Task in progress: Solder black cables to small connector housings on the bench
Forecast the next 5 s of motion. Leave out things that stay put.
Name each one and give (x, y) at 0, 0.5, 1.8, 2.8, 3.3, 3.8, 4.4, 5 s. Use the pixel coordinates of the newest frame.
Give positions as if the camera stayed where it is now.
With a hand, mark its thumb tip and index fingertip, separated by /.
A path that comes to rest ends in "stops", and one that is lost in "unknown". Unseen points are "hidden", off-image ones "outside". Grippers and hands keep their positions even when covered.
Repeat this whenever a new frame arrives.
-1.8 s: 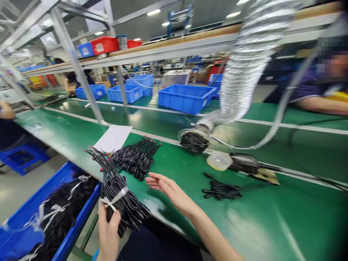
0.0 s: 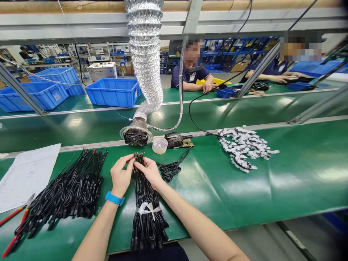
left hand: (133, 160)/(134, 157) (129, 161)/(129, 156) (124, 159)/(119, 154) (128, 160)/(127, 161) (137, 163)/(138, 159) (123, 157)/(121, 150) (127, 160)/(125, 156) (134, 162)/(133, 158)
right hand: (135, 163)/(134, 160) (136, 162)/(136, 161) (135, 162)/(136, 164) (136, 163)/(137, 164) (135, 164)/(135, 164) (132, 170)/(133, 166) (134, 166)/(135, 162) (135, 162)/(133, 161)

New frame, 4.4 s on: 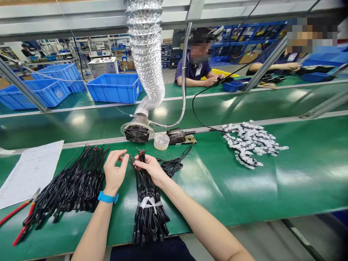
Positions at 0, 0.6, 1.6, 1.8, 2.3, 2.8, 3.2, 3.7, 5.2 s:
left hand: (127, 156)/(126, 152) (134, 158)/(133, 154) (128, 155)/(127, 154) (127, 154)/(128, 154) (127, 155)/(130, 156) (123, 154)/(122, 153) (134, 160)/(135, 157) (132, 159)/(131, 155) (126, 160)/(126, 163)

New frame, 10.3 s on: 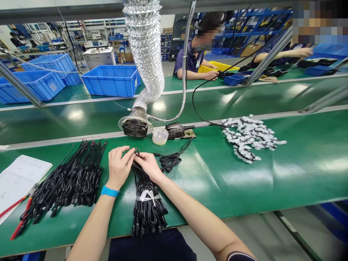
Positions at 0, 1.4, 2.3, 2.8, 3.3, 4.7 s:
left hand: (132, 155)/(134, 150) (131, 154)/(134, 151) (131, 155)/(133, 152) (131, 154)/(133, 149) (131, 154)/(134, 151) (132, 156)/(131, 159)
right hand: (132, 156)/(131, 159) (131, 157)/(139, 165) (133, 157)/(137, 164) (132, 157)/(139, 164) (132, 157)/(138, 165) (131, 159)/(135, 167)

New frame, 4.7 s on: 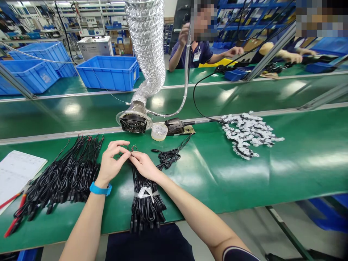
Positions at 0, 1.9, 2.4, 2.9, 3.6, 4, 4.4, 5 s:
black cable bundle: (146, 193) hidden hidden (150, 190) (145, 192) (143, 193) (122, 186) (100, 176)
white tie strip: (145, 193) hidden hidden (148, 185) (145, 191) (144, 192) (121, 191) (103, 177)

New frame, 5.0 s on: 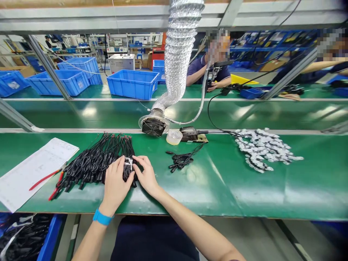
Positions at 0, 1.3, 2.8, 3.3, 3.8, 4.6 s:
black cable bundle: (127, 161) (128, 158) (126, 180) stops
white tie strip: (128, 162) (129, 162) hidden outside hidden hidden
left hand: (131, 172)/(125, 158) (134, 174)/(123, 157) (150, 204)/(151, 191) outside outside outside
right hand: (134, 165)/(131, 158) (140, 144)/(141, 147) unknown

